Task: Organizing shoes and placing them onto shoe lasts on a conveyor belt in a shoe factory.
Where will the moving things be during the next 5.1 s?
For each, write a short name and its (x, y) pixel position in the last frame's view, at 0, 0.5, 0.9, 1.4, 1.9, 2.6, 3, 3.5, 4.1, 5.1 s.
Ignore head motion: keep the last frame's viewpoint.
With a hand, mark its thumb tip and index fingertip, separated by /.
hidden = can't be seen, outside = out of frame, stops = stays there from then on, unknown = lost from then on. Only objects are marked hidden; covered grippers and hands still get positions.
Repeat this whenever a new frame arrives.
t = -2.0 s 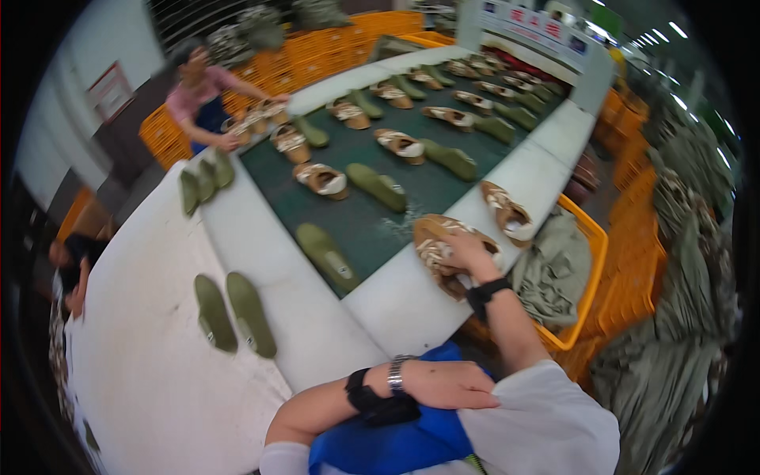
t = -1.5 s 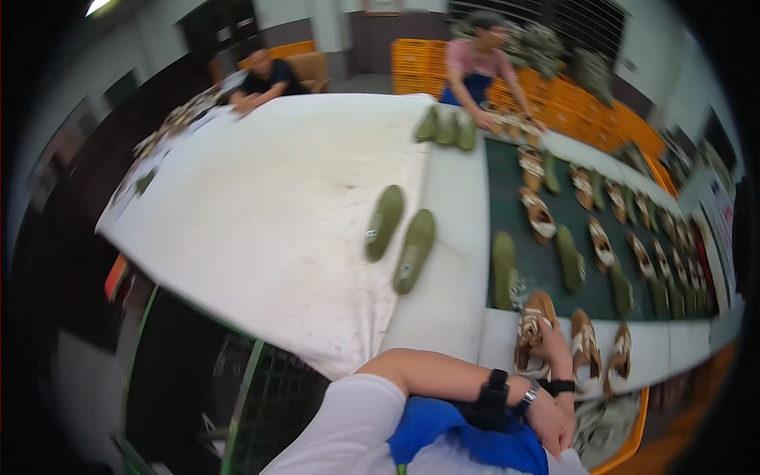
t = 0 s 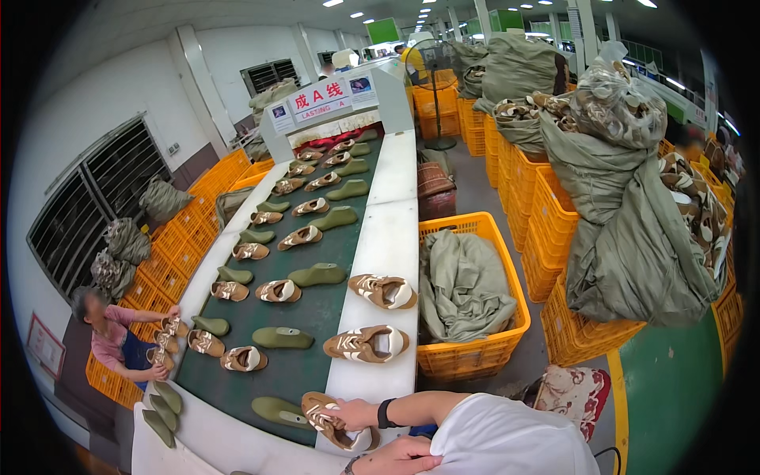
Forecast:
left hand: (439, 464)/(434, 467) (428, 467)/(429, 470) (425, 470)/(423, 473) stops

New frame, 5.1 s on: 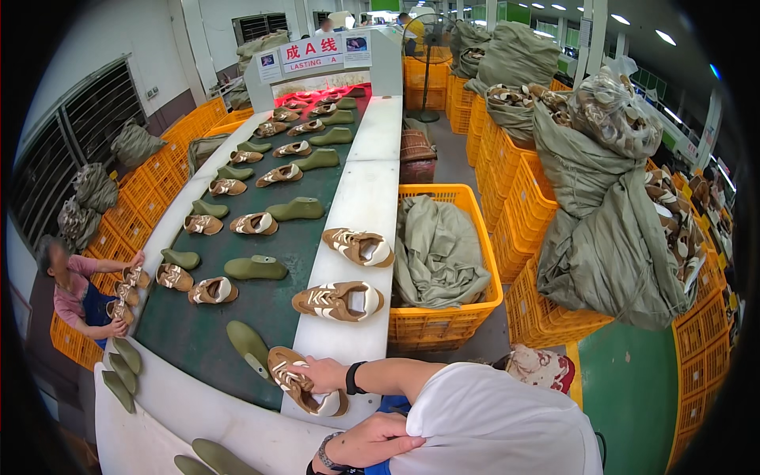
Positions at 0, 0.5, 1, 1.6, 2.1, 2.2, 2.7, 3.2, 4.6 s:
brown and white sneaker: (305, 381) (306, 381) (305, 380) (306, 379) (308, 383) (308, 383) (308, 383) (311, 380) (194, 347)
green shoe last: (249, 348) (249, 348) (249, 348) (249, 348) (240, 334) (242, 331) (236, 329) (237, 330) (239, 324)
left hand: (419, 444)/(423, 441) (417, 445)/(421, 442) (427, 439)/(428, 437) outside outside outside unknown
right hand: (315, 392)/(289, 368) (315, 391)/(289, 369) (317, 387)/(293, 367) (318, 388)/(292, 362) (252, 364)/(250, 339) (255, 365)/(251, 343) (263, 333)/(246, 331) (351, 410)/(340, 405) (276, 325)/(252, 316)

